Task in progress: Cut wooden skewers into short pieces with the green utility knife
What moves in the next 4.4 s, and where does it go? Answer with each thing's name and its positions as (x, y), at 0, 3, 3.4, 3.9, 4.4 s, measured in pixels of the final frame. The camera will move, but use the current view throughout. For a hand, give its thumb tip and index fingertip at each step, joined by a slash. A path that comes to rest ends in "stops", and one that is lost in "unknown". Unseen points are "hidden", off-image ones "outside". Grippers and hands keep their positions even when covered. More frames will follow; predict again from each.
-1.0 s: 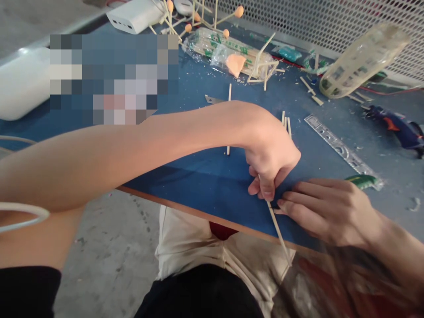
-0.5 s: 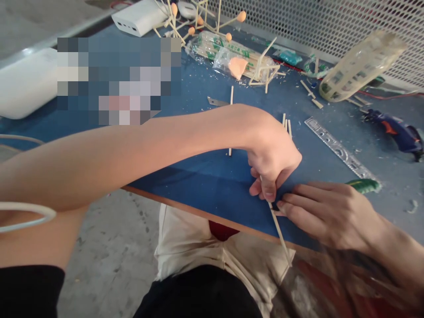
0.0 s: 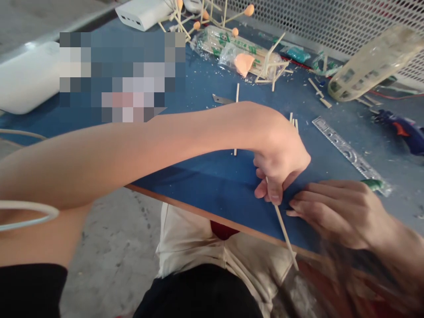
right hand: (298, 207)/(301, 214) (297, 213)/(297, 216) (301, 214)/(300, 219) (303, 214)/(301, 219) (297, 216)/(295, 220)

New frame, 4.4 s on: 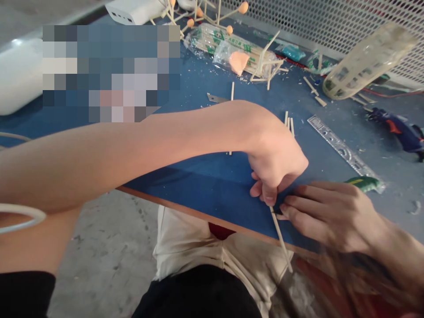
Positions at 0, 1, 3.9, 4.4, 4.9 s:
left hand: (270, 202)/(256, 197) (271, 203)/(258, 198) (287, 202)/(266, 201) (274, 202)/(262, 201) (279, 205)/(263, 198)

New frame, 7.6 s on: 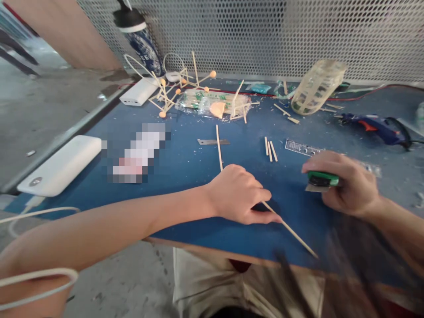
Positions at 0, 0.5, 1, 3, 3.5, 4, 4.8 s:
long wooden skewer: (285, 224) (263, 241) (264, 237) (272, 242) (274, 243) (271, 244) (270, 245)
green utility knife: (322, 179) (284, 209) (314, 174) hidden (322, 181) stops
left hand: (281, 220)/(251, 202) (261, 236)/(249, 209) (261, 223)/(247, 207) (264, 222)/(253, 215) (265, 222)/(253, 214) (265, 224)/(254, 216) (266, 229)/(252, 219)
right hand: (318, 182)/(305, 170) (287, 218)/(272, 206) (279, 221)/(275, 215) unknown

